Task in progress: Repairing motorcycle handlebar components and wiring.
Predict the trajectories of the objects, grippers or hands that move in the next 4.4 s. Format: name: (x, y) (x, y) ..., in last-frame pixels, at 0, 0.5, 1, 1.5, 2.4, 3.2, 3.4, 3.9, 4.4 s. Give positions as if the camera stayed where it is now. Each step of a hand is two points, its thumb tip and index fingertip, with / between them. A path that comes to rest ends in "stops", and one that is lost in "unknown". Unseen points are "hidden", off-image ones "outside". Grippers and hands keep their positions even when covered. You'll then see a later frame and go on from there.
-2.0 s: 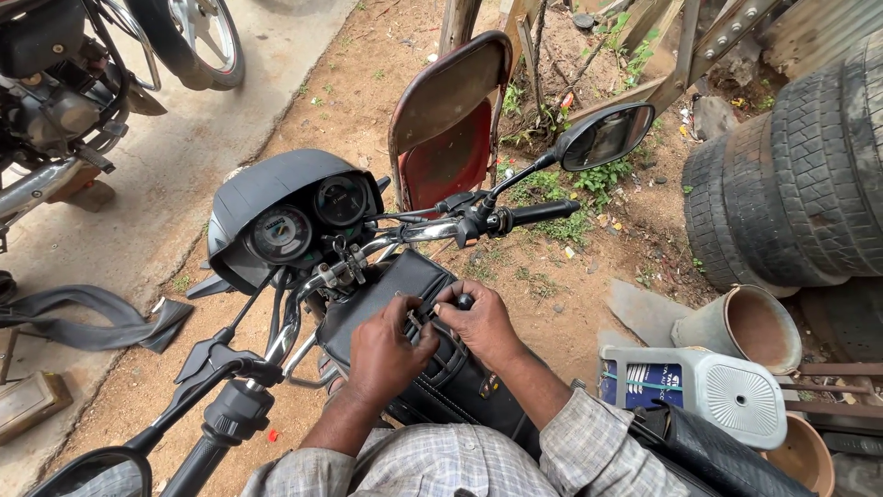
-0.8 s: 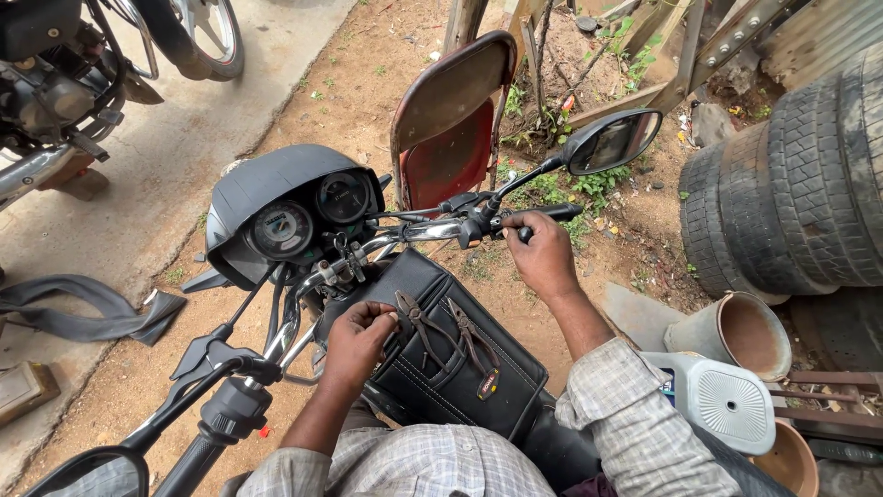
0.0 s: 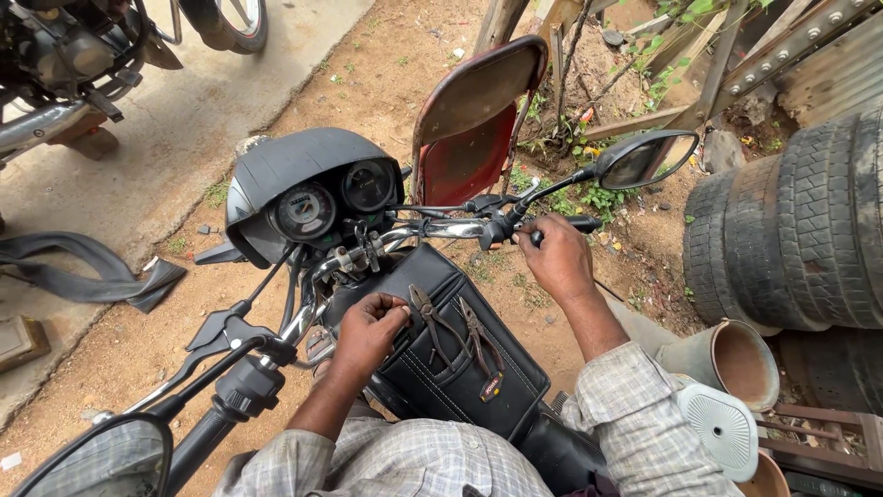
blue-handled screwdriver: (537, 239) (531, 238) (538, 235) (534, 234) (509, 235) (504, 305) (519, 315) (460, 337) (450, 283)
small black switch housing with wires: hidden hidden hidden hidden hidden (414, 314) (426, 334) (447, 358) hidden
left hand: (405, 309)/(405, 307) (402, 305)/(403, 305) (402, 304)/(403, 303) (401, 302)/(402, 301) (334, 308)/(352, 321) (406, 295)/(437, 307) (420, 300)/(446, 321) (467, 300)/(475, 338) (453, 254)/(464, 292)
right hand: (519, 240)/(527, 236) (518, 241)/(523, 232) (516, 238)/(526, 233) (517, 238)/(522, 229) (499, 238)/(508, 234) (479, 306)/(478, 298) (484, 308)/(495, 295) (560, 423)/(581, 395) outside

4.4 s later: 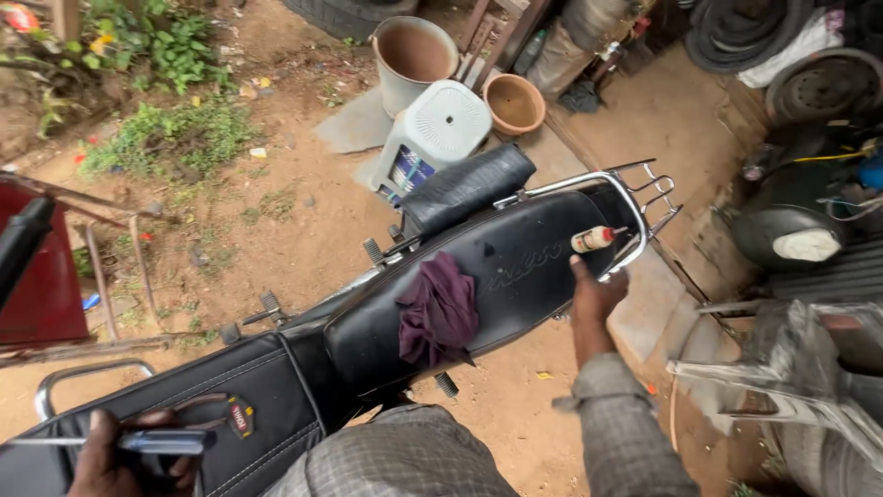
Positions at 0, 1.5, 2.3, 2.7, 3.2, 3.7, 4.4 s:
blue-handled screwdriver: (135, 442) outside outside outside outside outside outside
small oil bottle with red nozzle: (595, 239) outside outside outside outside outside outside
left hand: (94, 428)/(160, 425) outside outside outside outside outside outside
right hand: (575, 258)/(611, 257) (155, 321)/(141, 284) (152, 318)/(138, 286) (149, 319)/(135, 286) (154, 315)/(138, 283) (149, 317)/(133, 283) (96, 320)/(84, 284)

